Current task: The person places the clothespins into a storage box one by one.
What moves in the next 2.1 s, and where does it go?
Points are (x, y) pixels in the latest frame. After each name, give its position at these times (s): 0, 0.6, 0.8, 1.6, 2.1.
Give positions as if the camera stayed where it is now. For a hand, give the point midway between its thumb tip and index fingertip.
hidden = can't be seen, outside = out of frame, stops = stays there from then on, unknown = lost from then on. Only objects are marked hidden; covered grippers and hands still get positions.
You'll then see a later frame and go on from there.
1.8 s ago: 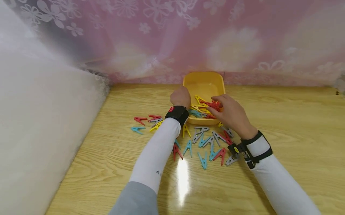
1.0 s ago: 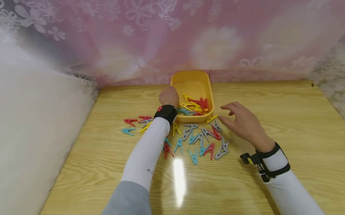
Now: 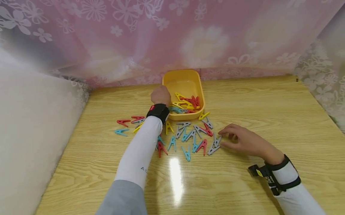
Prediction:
gray clothespin: (216, 142) (219, 140) (219, 140) (205, 101) (187, 107)
right hand: (222, 139) (222, 138) (224, 138) (211, 104) unknown

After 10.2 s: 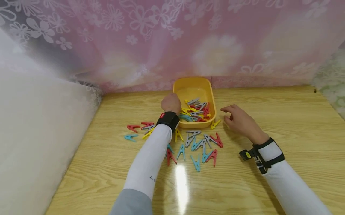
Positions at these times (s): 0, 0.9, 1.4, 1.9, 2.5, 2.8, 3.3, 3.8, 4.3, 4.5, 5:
yellow clothespin: (215, 124) (214, 125) (228, 121) (214, 94) (188, 105) stops
red clothespin: (218, 141) (218, 141) (218, 141) (218, 141) (218, 141) (218, 141) (218, 141) (218, 141) (216, 140) (216, 140) (223, 135)
right hand: (224, 114) (219, 123) (233, 122) (220, 99) (206, 106) (209, 112) (219, 122) (220, 132) (217, 137) (218, 138) (223, 132)

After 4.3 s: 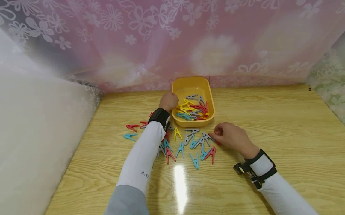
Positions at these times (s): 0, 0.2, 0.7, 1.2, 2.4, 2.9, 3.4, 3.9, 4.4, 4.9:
red clothespin: (215, 138) (215, 138) (221, 133) (213, 104) (202, 109) stops
gray clothespin: (207, 139) (207, 139) (207, 139) (207, 139) (207, 139) (207, 139) (207, 139) (207, 139) (210, 138) (225, 115)
left hand: (177, 96) (177, 95) (177, 97) (178, 100) (178, 104) (178, 105) (178, 103) stops
right hand: (215, 135) (216, 136) (221, 130) (214, 101) (218, 114) (217, 133) (213, 144) (211, 145) (214, 142) (227, 120)

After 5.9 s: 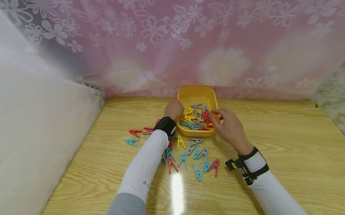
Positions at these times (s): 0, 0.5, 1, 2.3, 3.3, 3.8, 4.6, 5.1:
red clothespin: (215, 167) (215, 167) (215, 167) (214, 168) (209, 117) (202, 111) stops
right hand: (213, 116) (220, 126) (220, 148) (213, 174) (212, 120) (205, 119) (214, 140) (213, 161)

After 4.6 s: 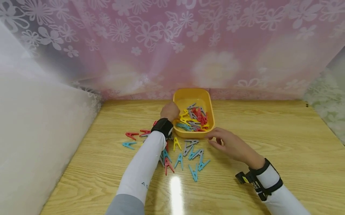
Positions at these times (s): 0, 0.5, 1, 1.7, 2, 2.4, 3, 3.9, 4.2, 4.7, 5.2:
blue clothespin: (203, 165) (203, 165) (203, 165) (206, 167) (210, 153) (205, 124) (183, 116) hidden hidden hidden hidden
right hand: (209, 140) (208, 161) (207, 161) (211, 164) (215, 153) (210, 126) (199, 115) (200, 150) (199, 159) (200, 163) (203, 155)

